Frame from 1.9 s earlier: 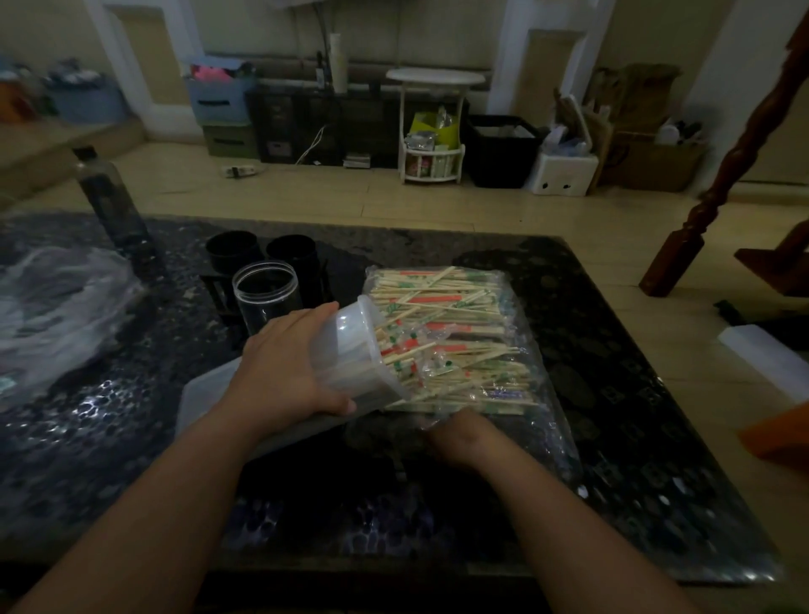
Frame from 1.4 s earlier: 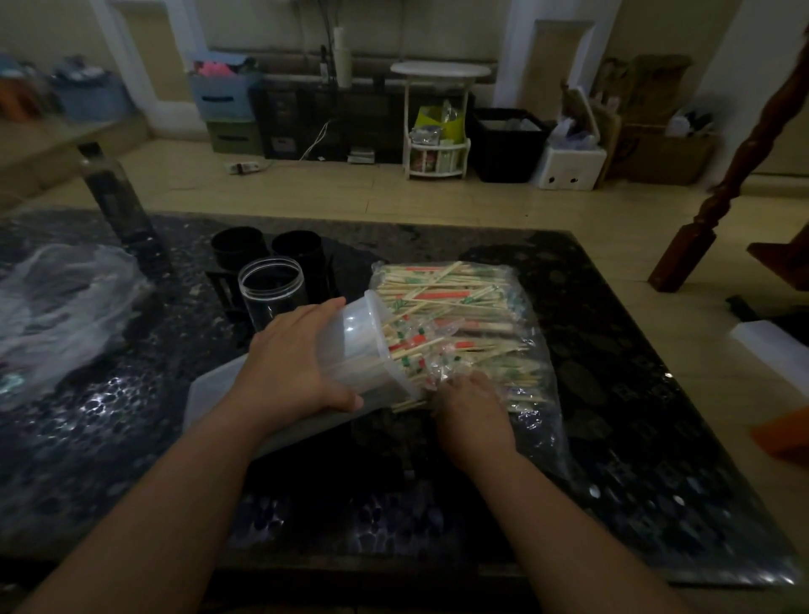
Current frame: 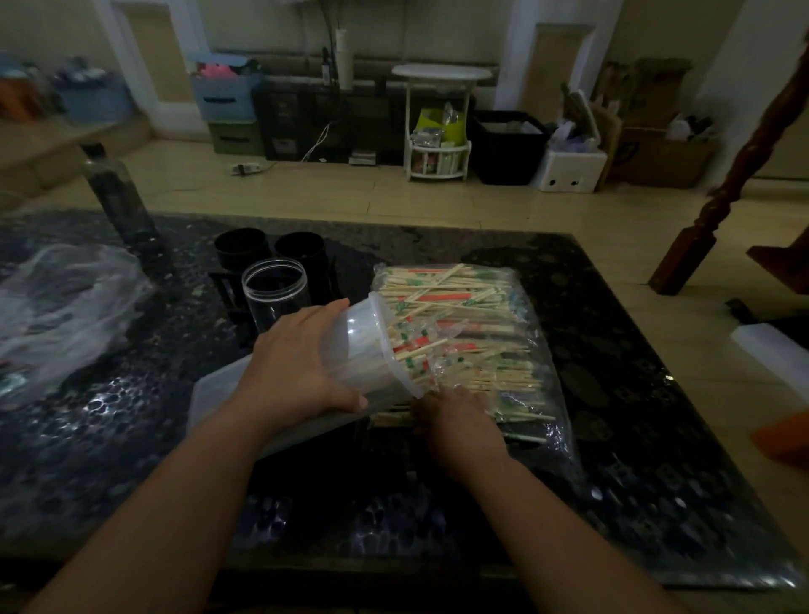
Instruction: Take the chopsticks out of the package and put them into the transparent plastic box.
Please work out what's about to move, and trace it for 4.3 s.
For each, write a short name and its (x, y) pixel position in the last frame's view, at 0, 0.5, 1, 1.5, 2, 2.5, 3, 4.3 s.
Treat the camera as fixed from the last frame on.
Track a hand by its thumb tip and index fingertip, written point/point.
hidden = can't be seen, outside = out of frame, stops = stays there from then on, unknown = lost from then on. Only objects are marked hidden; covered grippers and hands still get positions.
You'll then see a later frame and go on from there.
bunch of wrapped chopsticks: (458, 415) (471, 435) (520, 439) (512, 347) (523, 309) (478, 324) (444, 339) hidden
right hand: (422, 421)/(416, 411) (432, 418)/(426, 405) (425, 432)/(444, 416) (439, 345)/(464, 348) (515, 273)/(493, 289) (464, 300)/(456, 320) (488, 295)/(466, 306) (476, 396)/(478, 410)

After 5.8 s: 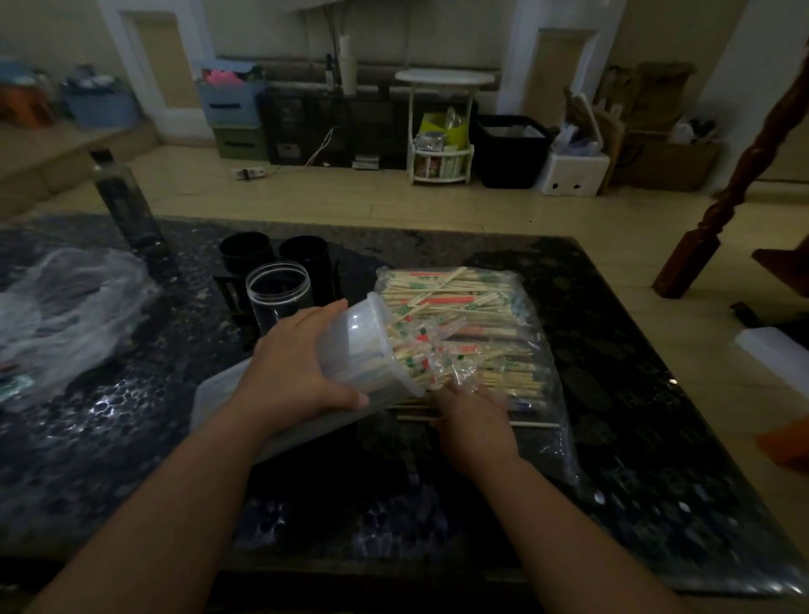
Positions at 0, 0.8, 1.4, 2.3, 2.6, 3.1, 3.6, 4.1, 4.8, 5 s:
bunch of bare wooden chopsticks: hidden hidden (467, 419) (469, 422) (472, 428) (516, 445) (525, 359) (545, 309) (469, 332) (452, 332)
right hand: (436, 416)/(425, 392) (436, 417)/(426, 390) (442, 412)/(433, 403) (444, 420)/(436, 403) (446, 426)/(440, 411) (445, 420)/(449, 409) (448, 347)/(469, 356) (543, 261)/(516, 288) (433, 320)/(428, 316) (478, 297)/(458, 311)

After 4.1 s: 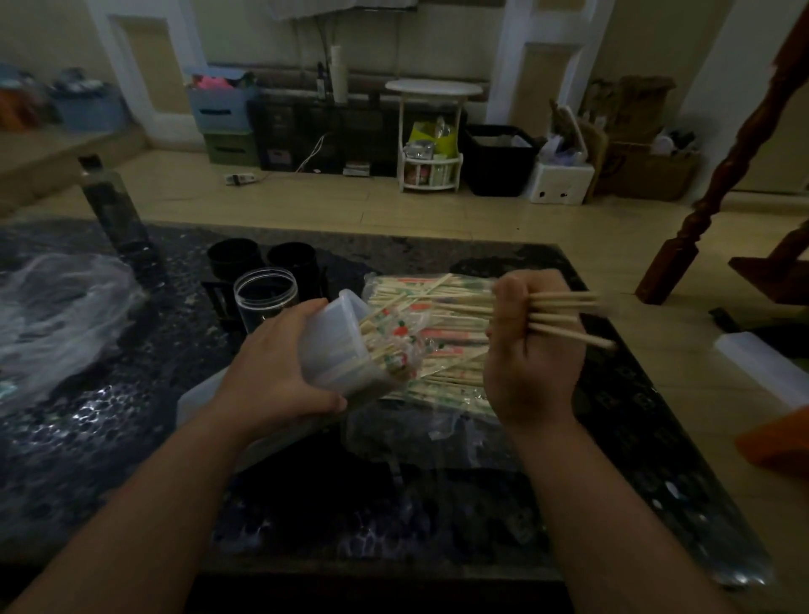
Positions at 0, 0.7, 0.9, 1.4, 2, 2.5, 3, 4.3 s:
bunch of bare wooden chopsticks: (516, 314) (450, 336) (433, 336) (387, 351) hidden hidden hidden hidden
bunch of wrapped and bare chopsticks: hidden hidden hidden hidden hidden hidden (454, 409) (466, 420)
left hand: (347, 406)/(325, 298) (353, 411)/(337, 303) (352, 411)/(337, 302) (357, 415)/(343, 305) (350, 403)/(328, 296) stops
right hand: (514, 269)/(490, 294) (415, 324)/(410, 320) (458, 303)/(439, 316) (406, 349)/(401, 340) (446, 390)/(445, 406) (420, 400)/(412, 375) (428, 414)/(432, 396) (428, 418)/(421, 402)

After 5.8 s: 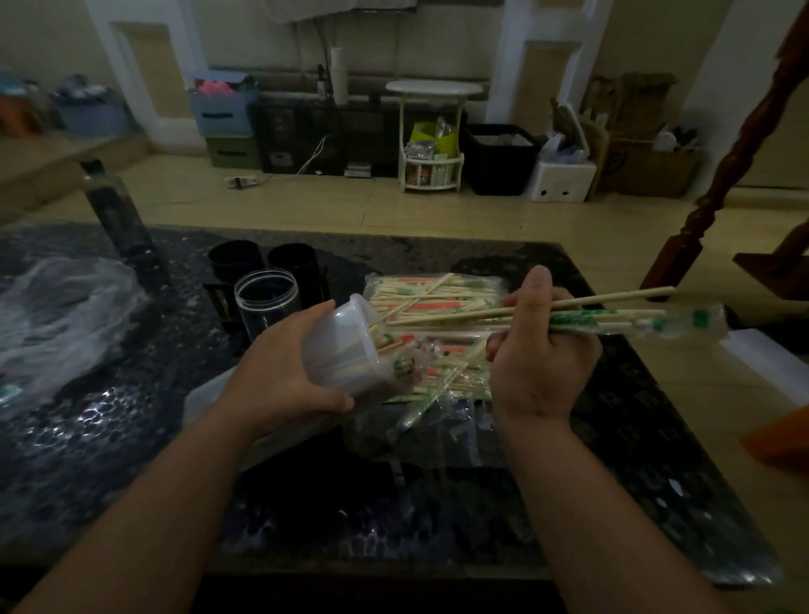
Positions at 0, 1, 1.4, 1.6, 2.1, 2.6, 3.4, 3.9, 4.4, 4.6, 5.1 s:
bunch of wrapped and bare chopsticks: (537, 317) (406, 347) (380, 355) hidden hidden hidden hidden hidden hidden hidden hidden
bunch of green-printed wrapped chopsticks: hidden hidden hidden hidden hidden hidden (460, 415) (468, 429) (493, 434) (496, 404) (460, 333)
left hand: (354, 405)/(335, 297) (357, 414)/(344, 304) (358, 414)/(345, 303) (354, 411)/(342, 301) (345, 398)/(324, 292) (347, 401)/(326, 294) (350, 401)/(330, 295) (351, 400)/(333, 295) (347, 399)/(324, 294) (343, 394)/(319, 290) (347, 402)/(325, 295)
right hand: (541, 270)/(504, 305) (413, 321)/(415, 325) (421, 325)/(424, 325) (395, 348)/(382, 359) (450, 413)/(446, 424) (441, 411)/(427, 386) (430, 422)/(423, 401) (434, 425)/(424, 409) (425, 417)/(429, 408) (429, 400)/(437, 389) (423, 339)/(436, 321)

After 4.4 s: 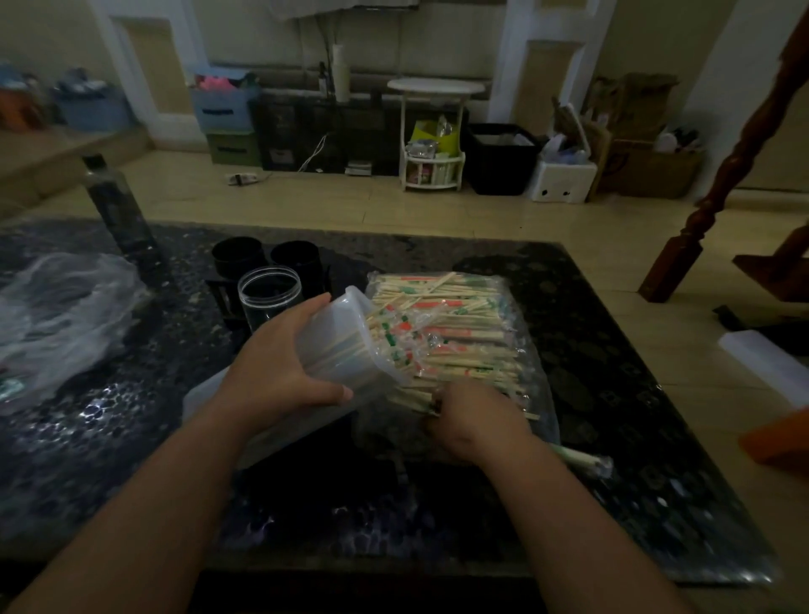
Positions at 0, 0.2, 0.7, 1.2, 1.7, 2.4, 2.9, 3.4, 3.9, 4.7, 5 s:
bunch of green-printed wrapped chopsticks: (496, 433) (500, 403) (466, 332) (501, 310) (451, 326) (387, 350) hidden hidden hidden hidden hidden
left hand: (353, 396)/(329, 292) (349, 392)/(324, 288) (352, 400)/(330, 292) (351, 401)/(333, 292) (355, 409)/(342, 298) (355, 409)/(345, 299) (355, 409)/(342, 298) (347, 397)/(325, 285) (347, 378)/(308, 272) (347, 377)/(316, 272) (353, 381)/(323, 275)
right hand: (428, 415)/(432, 406) (433, 398)/(441, 387) (429, 337)/(441, 319) (492, 266)/(473, 290) (411, 325)/(412, 307) (402, 325)/(407, 331) (430, 330)/(422, 327) (455, 449)/(458, 458) (437, 406)/(434, 369) (437, 406)/(427, 390) (436, 395)/(425, 381)

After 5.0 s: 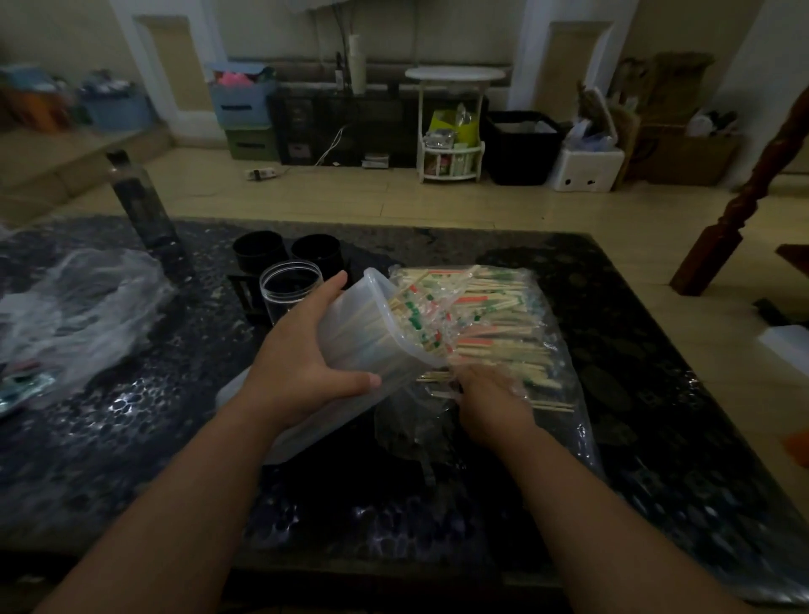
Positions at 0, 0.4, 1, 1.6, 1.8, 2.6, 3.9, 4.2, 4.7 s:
transparent plastic box: (330, 365) (334, 365) (333, 364) (330, 372) (322, 384) (313, 381) (323, 387) stops
bunch of bare wooden chopsticks: (496, 399) (492, 401) (485, 411) (498, 429) (519, 444) (500, 356) (503, 320) (495, 328) (458, 339)
left hand: (380, 382)/(347, 269) (385, 382)/(353, 272) (384, 381)/(352, 272) (382, 390)/(348, 271) (380, 402)/(355, 288) (375, 395)/(343, 280) (387, 410)/(364, 288) (387, 413)/(366, 288) (389, 416)/(371, 292)
right hand: (462, 394)/(450, 379) (457, 402)/(451, 380) (451, 405)/(450, 391) (479, 418)/(473, 407) (461, 443)/(472, 422) (468, 319)/(485, 341) (460, 300)/(454, 320) (460, 302)/(456, 325) (473, 313)/(465, 326)

